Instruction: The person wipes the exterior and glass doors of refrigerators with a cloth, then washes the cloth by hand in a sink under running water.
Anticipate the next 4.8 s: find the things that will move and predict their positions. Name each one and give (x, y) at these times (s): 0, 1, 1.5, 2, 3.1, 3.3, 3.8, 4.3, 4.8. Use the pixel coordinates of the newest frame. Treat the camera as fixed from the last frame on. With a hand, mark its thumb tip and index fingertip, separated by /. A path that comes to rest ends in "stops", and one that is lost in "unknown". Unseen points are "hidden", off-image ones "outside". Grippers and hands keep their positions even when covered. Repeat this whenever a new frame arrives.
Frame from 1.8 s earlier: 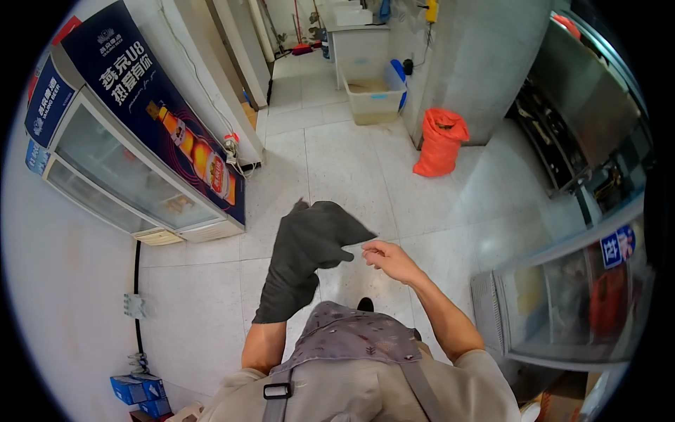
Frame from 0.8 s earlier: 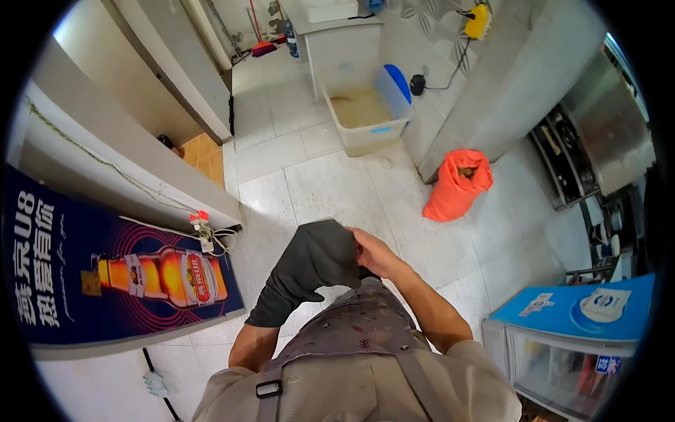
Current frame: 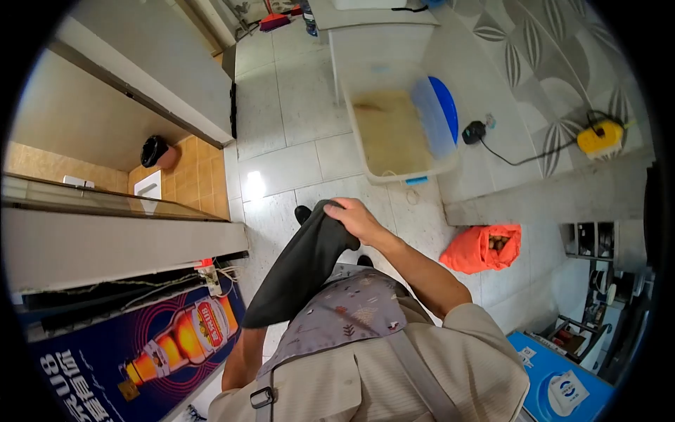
dark grey cloth: (303, 262) (248, 67) (258, 7) outside outside outside outside outside outside
left hand: (282, 265)/(288, 256) (203, 78)/(218, 74) (231, 26)/(239, 27) outside outside outside outside outside outside
right hand: (326, 207)/(322, 208) (282, 34)/(282, 40) outside outside outside outside outside outside outside

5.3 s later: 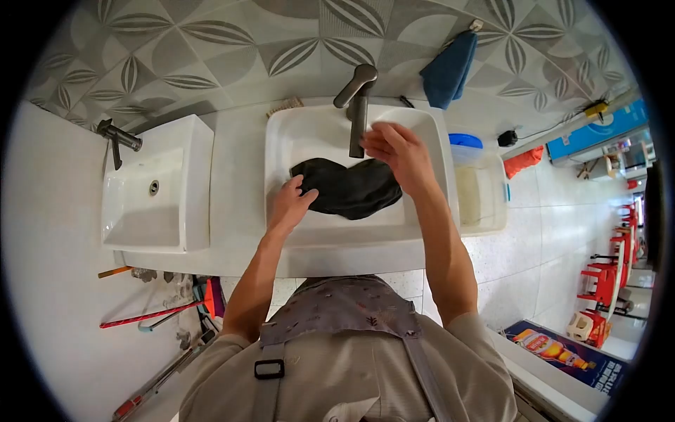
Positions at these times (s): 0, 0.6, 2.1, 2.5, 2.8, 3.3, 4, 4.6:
dark grey cloth: (349, 188) (344, 188) (348, 189) (339, 194) (346, 195) (359, 192) (332, 204) (324, 175)
left hand: (315, 191)/(299, 178) (316, 202)/(301, 186) (312, 198)/(304, 183) (326, 192)/(327, 170) (324, 188)/(323, 177) (318, 204)/(320, 191) (318, 172)/(330, 176) (319, 167)/(333, 172)
right hand: (384, 127)/(374, 129) (346, 75)/(331, 82) (393, 181)/(396, 170) (351, 187)/(353, 177) (374, 174)/(371, 166) (406, 191)/(398, 181) (315, 188)/(318, 183) (316, 184)/(320, 179)

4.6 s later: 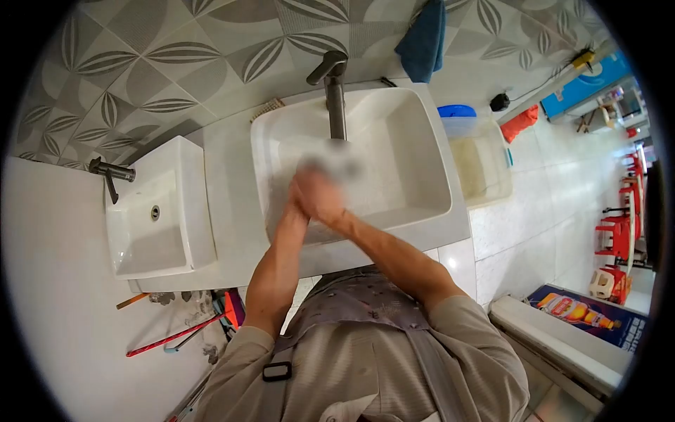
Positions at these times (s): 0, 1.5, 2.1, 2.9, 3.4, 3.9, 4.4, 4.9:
dark grey cloth: (314, 171) (344, 178) (343, 159) (325, 197) (302, 173) (326, 175) (340, 179) (337, 187)
left hand: (309, 164)/(324, 166) (303, 166)/(304, 170) (309, 173)/(309, 167) (307, 162)/(321, 165) (296, 158)/(322, 159) (303, 160)/(327, 164) (311, 160)/(327, 170) (322, 159)/(331, 167)
right hand: (306, 182)/(310, 175) (365, 143)/(372, 126) (385, 161)/(381, 149) (315, 166)/(327, 161) (302, 188)/(305, 176) (335, 171)/(337, 163) (356, 159)/(358, 151) (345, 169)/(353, 158)

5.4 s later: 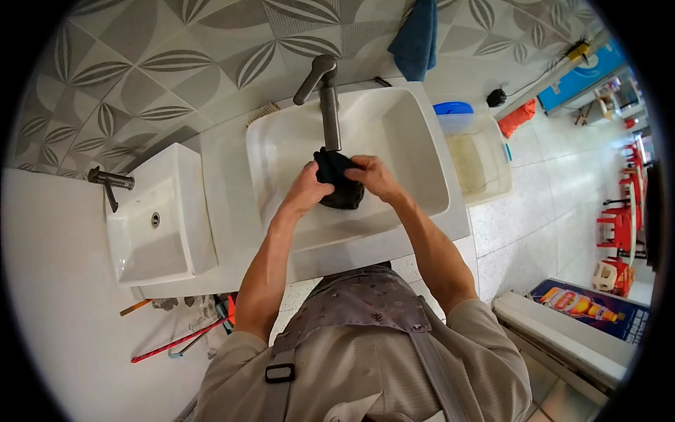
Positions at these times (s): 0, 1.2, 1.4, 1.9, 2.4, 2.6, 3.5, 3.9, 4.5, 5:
dark grey cloth: (339, 179) (337, 177) (325, 181) (341, 181) (335, 192) (346, 181) (310, 180) (347, 183) (344, 184) (329, 190)
left hand: (328, 187)/(331, 167) (311, 166)/(318, 177) (296, 162)/(318, 168) (306, 164)/(315, 177) (318, 165)/(331, 171) (314, 163)/(328, 172) (293, 164)/(318, 170) (311, 169)/(326, 178) (312, 167)/(322, 173) (317, 167)/(328, 172)
right hand: (349, 173)/(346, 172) (352, 154)/(357, 148) (329, 172)/(326, 163) (359, 153)/(365, 147) (338, 171)/(339, 170) (361, 157)/(366, 148) (312, 192)/(316, 182) (357, 162)/(362, 152) (352, 162)/(356, 158) (328, 176)/(332, 174)

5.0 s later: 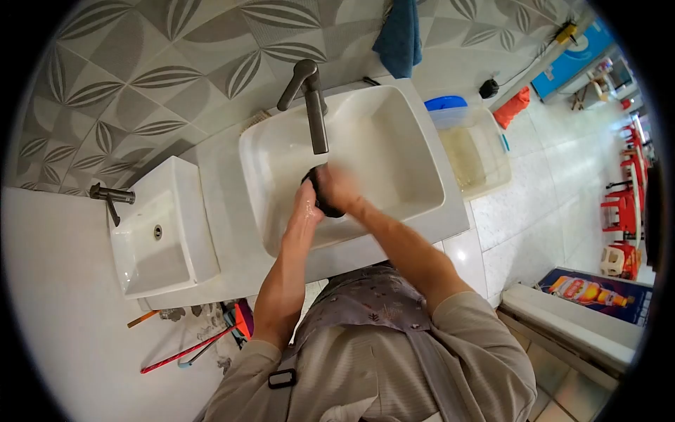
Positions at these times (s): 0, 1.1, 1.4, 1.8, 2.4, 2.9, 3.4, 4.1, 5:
dark grey cloth: (323, 192) (328, 189) (312, 197) (323, 183) (294, 177) (278, 184) (279, 193) (381, 201) (566, 222)
left hand: (309, 170)/(321, 174) (316, 169)/(333, 167) (299, 173)/(318, 174) (310, 169)/(320, 170) (272, 173)/(277, 168) (253, 180)/(260, 174) (253, 186)/(262, 180) (363, 187)/(368, 182) (564, 203)/(567, 209)
right hand: (321, 178)/(325, 176) (325, 170)/(325, 164) (309, 213)/(305, 184) (309, 179)/(314, 170) (340, 150)/(339, 152) (341, 171)/(349, 166) (337, 170)/(343, 166) (419, 189)/(412, 183) (581, 224)/(577, 218)

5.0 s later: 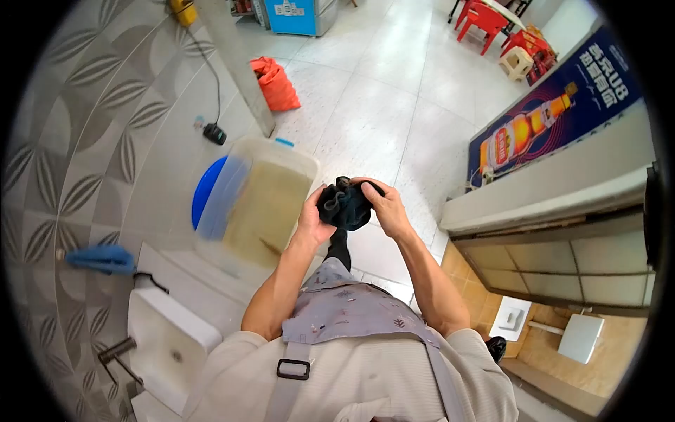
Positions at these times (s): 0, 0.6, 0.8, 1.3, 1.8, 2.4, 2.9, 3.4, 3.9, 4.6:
dark grey cloth: (345, 205) (382, 67) (378, 36) (345, 10) outside outside outside (191, 3) (156, 22) (123, 57)
left hand: (324, 184)/(338, 182) (365, 61)/(371, 55) (362, 31)/(365, 28) (331, 15)/(332, 15) outside outside outside (178, 10)/(179, 11) (156, 24)/(152, 27) (118, 57)/(120, 59)
right hand: (364, 185)/(355, 181) (405, 58)/(396, 59) (390, 29)/(383, 34) (354, 2)/(348, 1) outside outside outside outside (155, 19)/(155, 20) (124, 57)/(122, 62)

